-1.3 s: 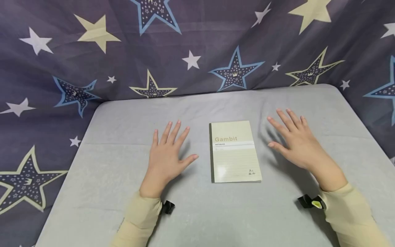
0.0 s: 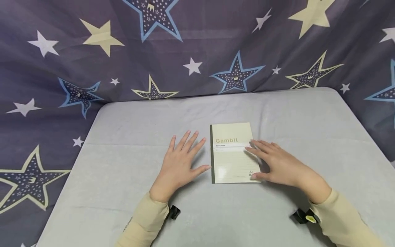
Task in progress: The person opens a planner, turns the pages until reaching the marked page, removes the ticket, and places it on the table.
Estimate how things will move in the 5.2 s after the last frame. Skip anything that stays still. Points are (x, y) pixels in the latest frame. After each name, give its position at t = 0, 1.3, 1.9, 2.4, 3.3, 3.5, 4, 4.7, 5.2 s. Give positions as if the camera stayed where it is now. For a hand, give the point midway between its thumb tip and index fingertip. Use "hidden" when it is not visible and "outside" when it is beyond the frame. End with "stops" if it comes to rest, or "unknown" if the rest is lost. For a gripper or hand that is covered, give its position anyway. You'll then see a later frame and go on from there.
pale green Gambit notebook: (235, 153) (236, 153) (235, 152) (234, 151) (231, 153) (226, 151) (217, 151) (213, 153) (212, 154)
left hand: (203, 152) (200, 153) (209, 160) (225, 168) (204, 162) (197, 162) (179, 163) (169, 161) (169, 162)
right hand: (244, 161) (250, 171) (244, 169) (234, 166) (242, 159) (245, 160) (248, 162) (248, 170) (246, 167)

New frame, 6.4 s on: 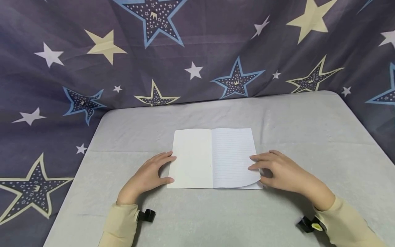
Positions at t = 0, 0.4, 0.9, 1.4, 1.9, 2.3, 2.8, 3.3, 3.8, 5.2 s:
right hand: (250, 172) (246, 160) (199, 155) (177, 166) (177, 159) (189, 161) (237, 174) (246, 177) (244, 166) (196, 177)

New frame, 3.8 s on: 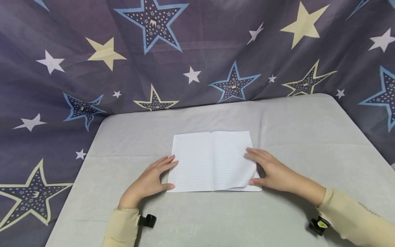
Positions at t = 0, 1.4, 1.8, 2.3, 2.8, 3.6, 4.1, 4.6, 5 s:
right hand: (243, 167) (196, 180) (197, 180) (229, 175) (247, 175) (242, 167) (226, 165) (204, 178) (206, 181)

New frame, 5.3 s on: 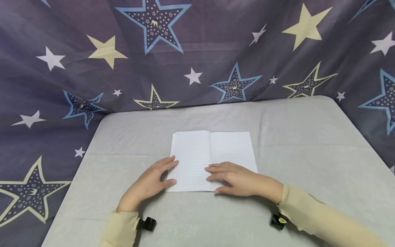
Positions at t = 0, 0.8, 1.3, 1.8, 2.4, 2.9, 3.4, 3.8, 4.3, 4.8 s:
right hand: (207, 185) (248, 176) (245, 176) (243, 178) (241, 177) (241, 166) (224, 168) (205, 176) stops

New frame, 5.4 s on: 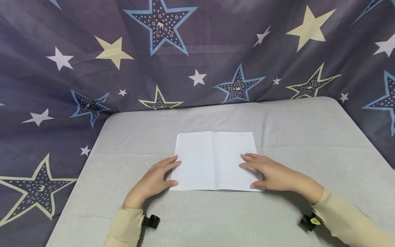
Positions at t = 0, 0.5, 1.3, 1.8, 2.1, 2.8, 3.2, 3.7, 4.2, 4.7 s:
right hand: (241, 175) (248, 175) (245, 166) (237, 156) (225, 164) (193, 176) (184, 177) (219, 170) (246, 176) (249, 178)

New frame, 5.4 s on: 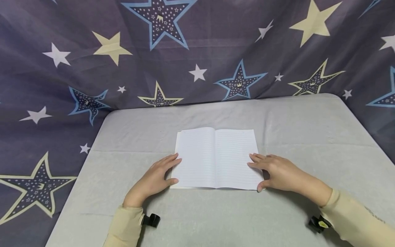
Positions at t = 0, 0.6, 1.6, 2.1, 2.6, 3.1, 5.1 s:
right hand: (248, 176) (247, 172) (251, 174) (247, 152) (212, 156) (204, 176) (249, 175)

